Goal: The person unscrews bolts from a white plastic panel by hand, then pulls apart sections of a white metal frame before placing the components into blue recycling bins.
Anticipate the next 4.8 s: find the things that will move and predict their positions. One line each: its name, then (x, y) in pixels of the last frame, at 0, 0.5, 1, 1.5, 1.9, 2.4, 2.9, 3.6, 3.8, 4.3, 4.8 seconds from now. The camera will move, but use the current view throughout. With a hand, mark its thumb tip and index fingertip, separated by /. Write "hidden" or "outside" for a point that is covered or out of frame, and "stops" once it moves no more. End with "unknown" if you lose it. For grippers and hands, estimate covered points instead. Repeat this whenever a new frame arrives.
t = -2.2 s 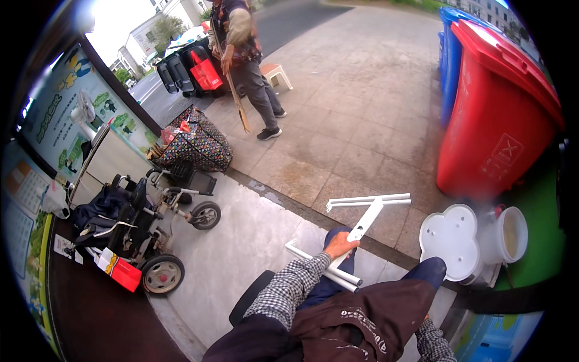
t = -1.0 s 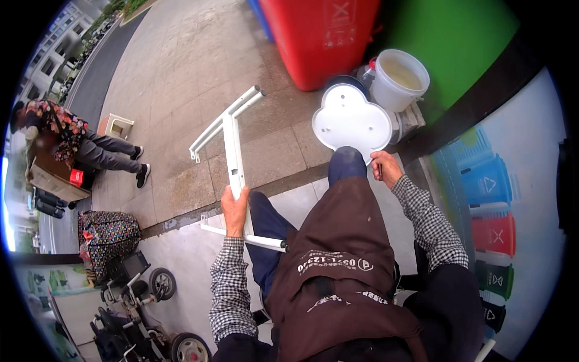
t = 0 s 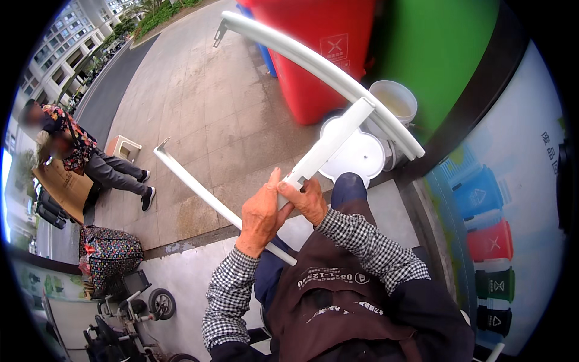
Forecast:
white metal frame: (308, 167) (270, 174) (243, 201) (252, 219) (259, 221) (248, 216) (219, 24) outside outside outside outside
white cloud-shaped plastic panel: (353, 154) (353, 154) (345, 151) (355, 165) (346, 161) (348, 159) (340, 179) (300, 103) (265, 91) (215, 49) (198, 32)
left hand: (288, 202)/(275, 169) (260, 217)/(250, 203) (247, 241)/(239, 237) (244, 246)/(235, 239) (245, 240)/(237, 234) (246, 239)/(234, 241) (186, 41)/(183, 34) outside outside (169, 102)/(171, 108) (171, 48)/(178, 53)
right hand: (280, 185)/(279, 186) (260, 195)/(260, 197) (356, 164)/(357, 170) (382, 173)/(389, 177) (368, 166)/(372, 166) (364, 140)/(368, 137) (359, 171)/(363, 173) (301, 97)/(306, 95) (275, 85)/(283, 85) (222, 33)/(226, 34) (218, 17)/(219, 20)

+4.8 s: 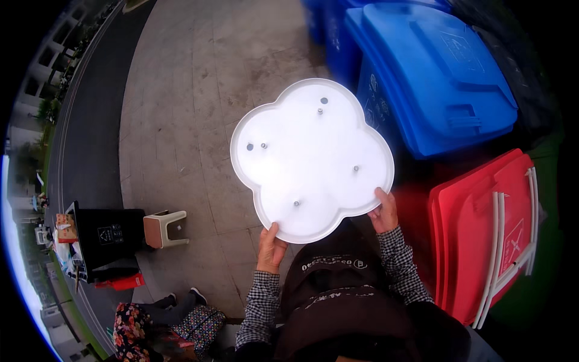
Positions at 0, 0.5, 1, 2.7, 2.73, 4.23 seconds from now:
white cloud-shaped plastic panel: (311, 160) (266, 94) (241, 55) outside outside hidden
dark blue bin lid: (426, 9) (426, 9) (426, 9) outside outside outside
small metal bolts: hidden hidden hidden outside outside (267, 57)
left hand: (274, 223)/(278, 212) (247, 142)/(247, 139) (215, 83)/(220, 85) outside outside (238, 121)/(239, 125)
right hand: (378, 189)/(373, 185) (344, 124)/(336, 132) (369, 22)/(365, 26) outside outside (260, 55)/(259, 57)

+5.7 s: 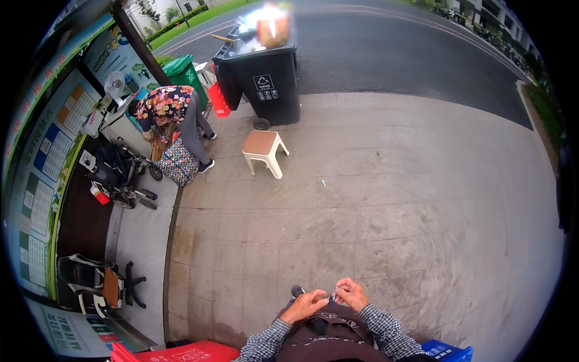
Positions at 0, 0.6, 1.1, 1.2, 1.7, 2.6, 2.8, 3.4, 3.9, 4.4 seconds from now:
small metal bolts: (335, 292) (303, 292) (268, 297) (270, 291) (245, 318) outside hidden hidden hidden hidden
left hand: (325, 302)/(324, 295) (295, 295)/(298, 293) (263, 306)/(264, 305) (261, 312)/(262, 311) outside outside outside outside (222, 339)/(217, 333) (253, 331)/(256, 332)
right hand: (337, 291)/(338, 286) (309, 289)/(311, 285) (272, 293)/(271, 292) (264, 290)/(263, 288) (242, 318)/(240, 317) outside outside (244, 310)/(246, 308) (312, 272)/(313, 273) (327, 253)/(329, 254)

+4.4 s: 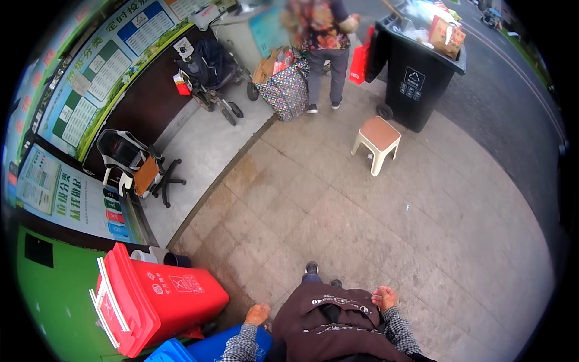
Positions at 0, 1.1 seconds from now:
left hand: (269, 309)/(269, 310) (337, 178)/(335, 181)
right hand: (381, 287)/(380, 288) (406, 273)/(403, 276)

